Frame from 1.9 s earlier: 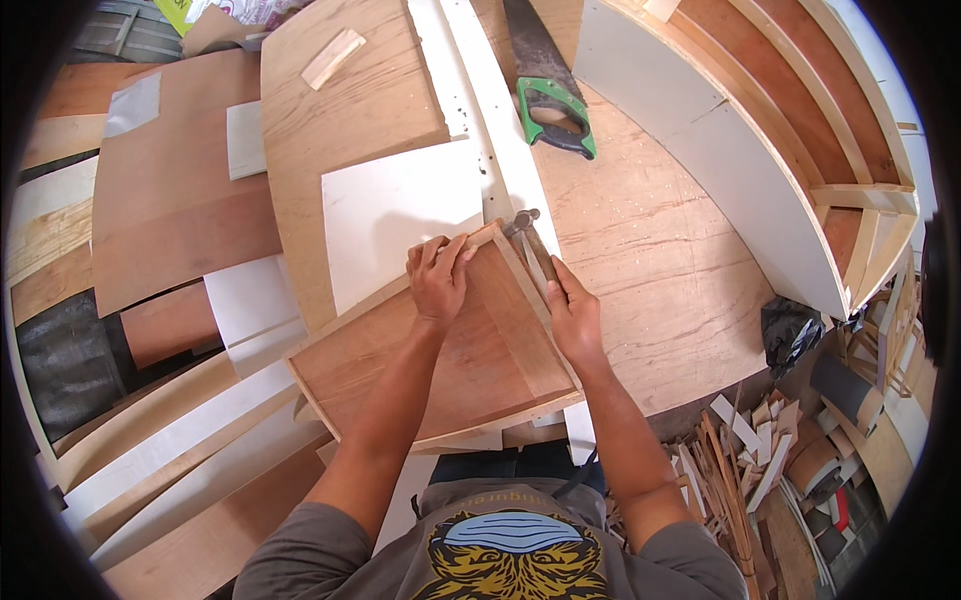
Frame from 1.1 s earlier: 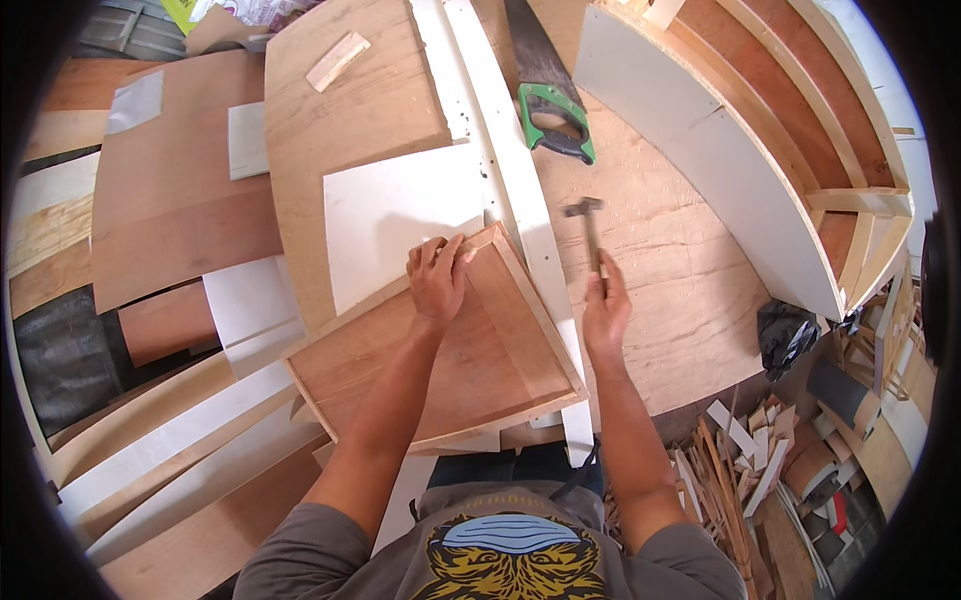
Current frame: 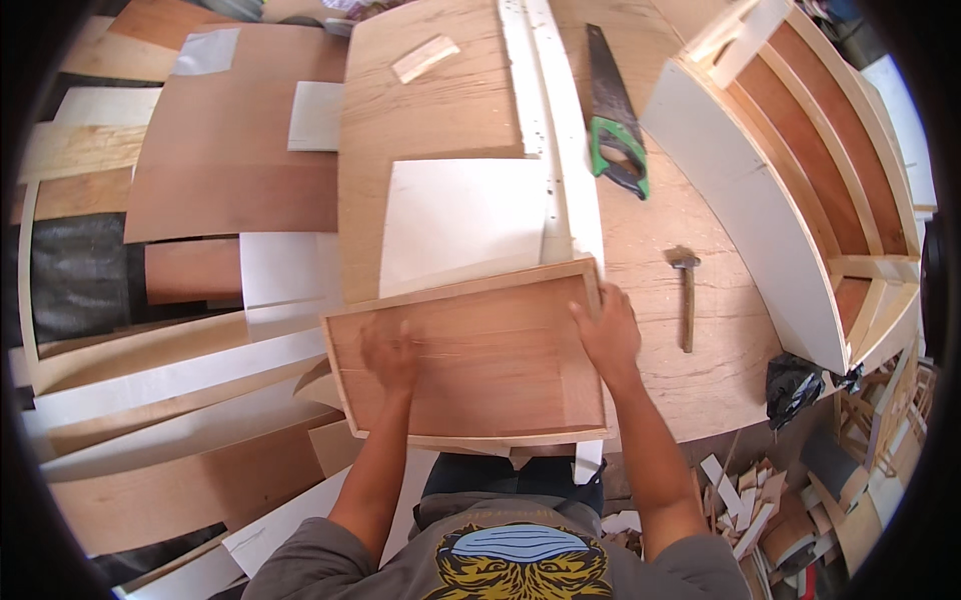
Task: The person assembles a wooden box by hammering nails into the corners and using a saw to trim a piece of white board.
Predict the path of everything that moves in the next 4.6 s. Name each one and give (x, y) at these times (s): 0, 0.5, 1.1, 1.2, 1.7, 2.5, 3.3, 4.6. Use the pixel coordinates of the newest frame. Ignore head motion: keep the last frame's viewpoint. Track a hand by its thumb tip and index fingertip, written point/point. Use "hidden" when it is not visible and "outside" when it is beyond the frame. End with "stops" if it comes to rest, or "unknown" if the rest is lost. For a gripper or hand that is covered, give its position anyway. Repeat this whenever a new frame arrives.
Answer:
shallow wooden box frame with plywood panel: (473, 357) (459, 365) (498, 384) (509, 382) (476, 360) (484, 333) (532, 309) (499, 325)
left hand: (404, 329)/(371, 321) (344, 351)/(339, 349) (410, 265)/(398, 246) (431, 249)/(418, 225) (542, 351)/(562, 319) (508, 397)/(531, 369) (415, 361)/(386, 338) (514, 336)/(540, 305)
right hand: (576, 304)/(601, 287) (614, 343)/(637, 341) (605, 471)/(598, 475) (598, 473)/(591, 475) (529, 451)/(523, 450) (518, 447)/(513, 444) (558, 447)/(559, 441) (518, 463)/(524, 464)

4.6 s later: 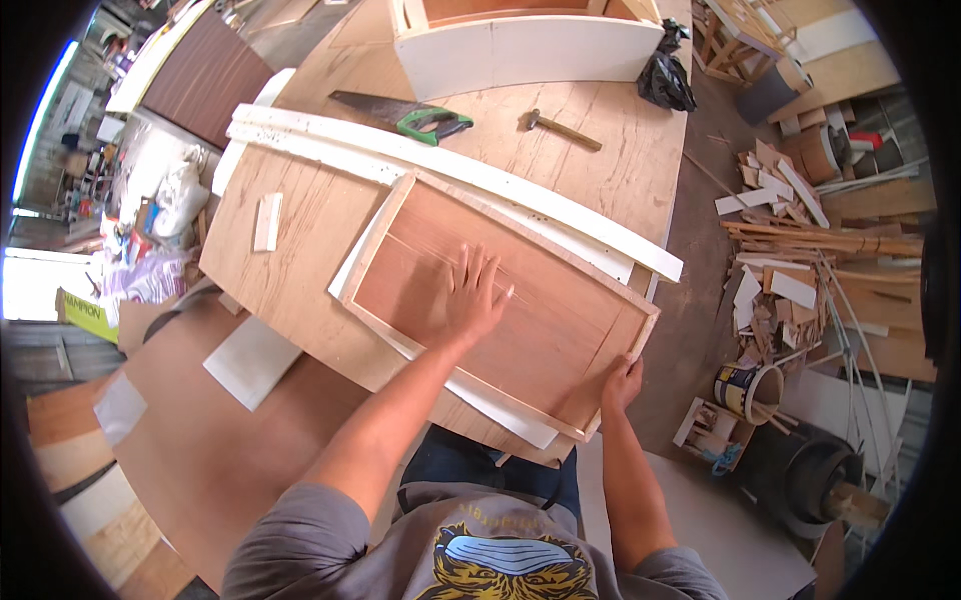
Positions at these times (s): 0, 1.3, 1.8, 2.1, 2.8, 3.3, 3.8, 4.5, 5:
wooden-handled hammer: (563, 130) (563, 130) (563, 130) (563, 130) (557, 126) (624, 175) (649, 357) (658, 346) (655, 346)
shallow wooden box frame with plywood panel: (495, 304) (508, 334) (508, 331) (497, 322) (480, 319) (499, 321) (529, 328) (537, 331) (543, 332)
left hand: (510, 292)/(495, 257) (514, 272)/(505, 254) (484, 240)/(470, 218) (457, 205)/(435, 181) (451, 192)/(430, 166) (509, 230)/(500, 203) (612, 322)/(623, 295) (603, 315)/(614, 288) (606, 321)/(613, 290)
right hand: (629, 353)/(634, 351) (614, 361)/(626, 352) (598, 320)/(616, 305) (513, 237)/(522, 216) (567, 145)/(575, 127) (619, 207)/(627, 202) (634, 378)/(635, 368) (634, 365)/(638, 355) (632, 367)/(635, 355)

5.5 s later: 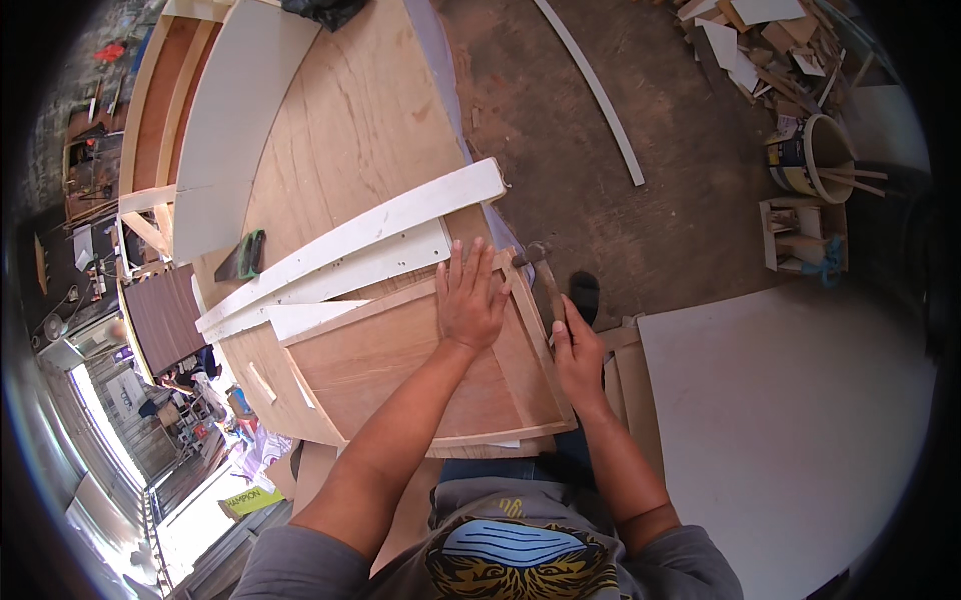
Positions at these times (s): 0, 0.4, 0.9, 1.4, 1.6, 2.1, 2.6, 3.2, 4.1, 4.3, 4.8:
wooden-handled hammer: (548, 285) (560, 289) (547, 283) (551, 285) (547, 286) (550, 284) (558, 283) (559, 282) stops

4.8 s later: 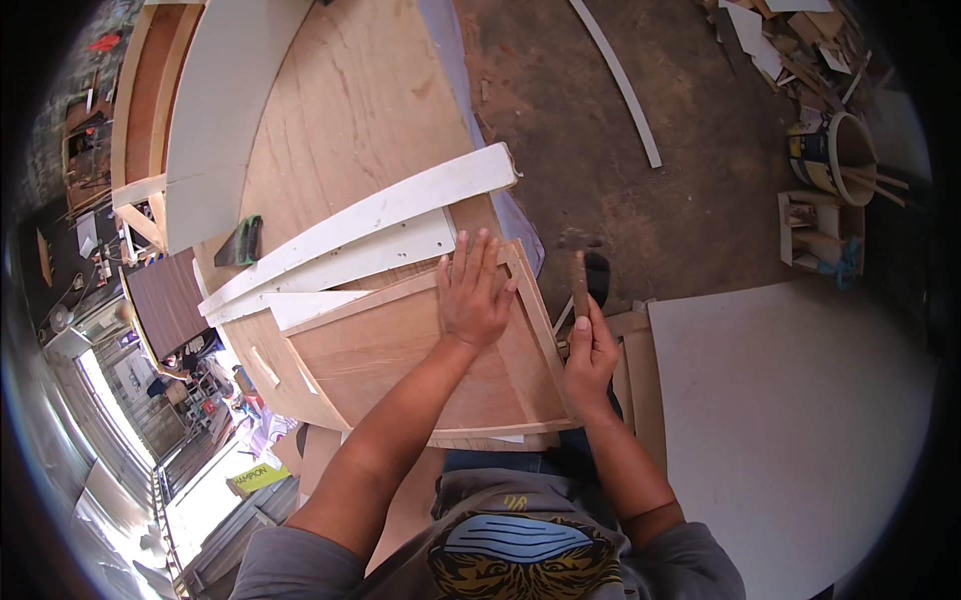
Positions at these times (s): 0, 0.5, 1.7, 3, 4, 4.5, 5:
wooden-handled hammer: (580, 279) (559, 284) (561, 292) (557, 303) (558, 296) (557, 296) (540, 298)
right hand: (567, 321)/(569, 299) (567, 322)/(568, 303) (560, 336)/(566, 310) (536, 341)/(557, 313) (531, 333)/(549, 303) (539, 336)/(559, 305) (530, 335)/(550, 304)

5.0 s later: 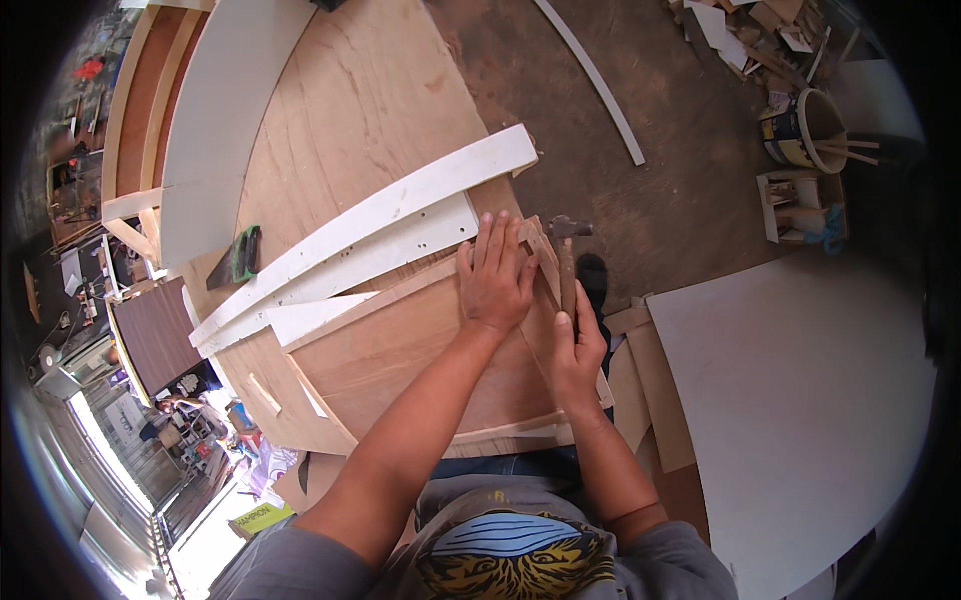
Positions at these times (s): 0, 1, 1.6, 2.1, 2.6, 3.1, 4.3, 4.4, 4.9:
wooden-handled hammer: (568, 270) (287, 322) (272, 310) stops
shallow wooden box frame with plywood panel: (446, 348) (426, 360) (408, 363) (422, 362) (438, 358) (443, 370) (443, 363) stops
green-handled hand saw: (237, 258) (237, 258) (243, 259) (268, 272) (665, 321) (609, 371) (569, 375) (573, 375) (575, 384)
left hand: (529, 258)/(512, 221) (335, 317)/(310, 317) (339, 309)/(316, 308) (351, 315)/(328, 308) (533, 241)/(521, 219) (539, 259)/(534, 240) (513, 243)/(512, 225) (516, 241)/(515, 223) (514, 246)/(511, 232)
right hand: (558, 313)/(573, 281) (316, 310)/(309, 299) (277, 240)/(270, 241) (333, 284)/(333, 270) (655, 363)/(667, 356) (602, 417)/(616, 410) (562, 436)/(577, 428) (563, 437)/(577, 429) (569, 447)/(583, 438)

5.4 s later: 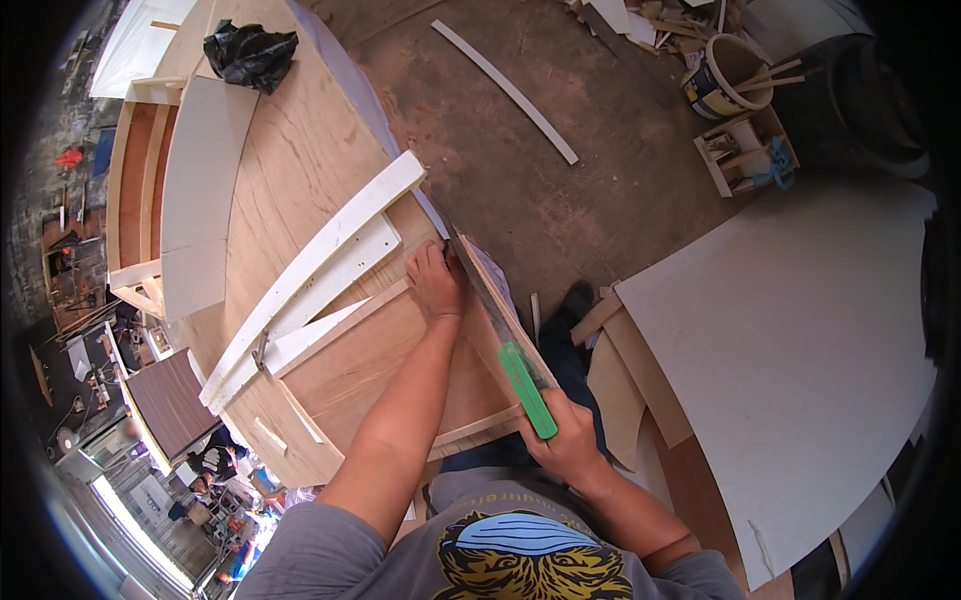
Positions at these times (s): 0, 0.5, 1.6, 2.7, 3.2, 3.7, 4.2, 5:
green-handled hand saw: (509, 348) (504, 338) (485, 293) (497, 317) (497, 306) (513, 324) (512, 354) (560, 358)
right hand: (520, 409)/(532, 404) (518, 393)/(531, 391) (503, 360)/(516, 355) (507, 369)/(518, 358) (509, 370)/(526, 364) (527, 387)/(540, 386) (523, 415)/(536, 408) (562, 409)/(569, 407)

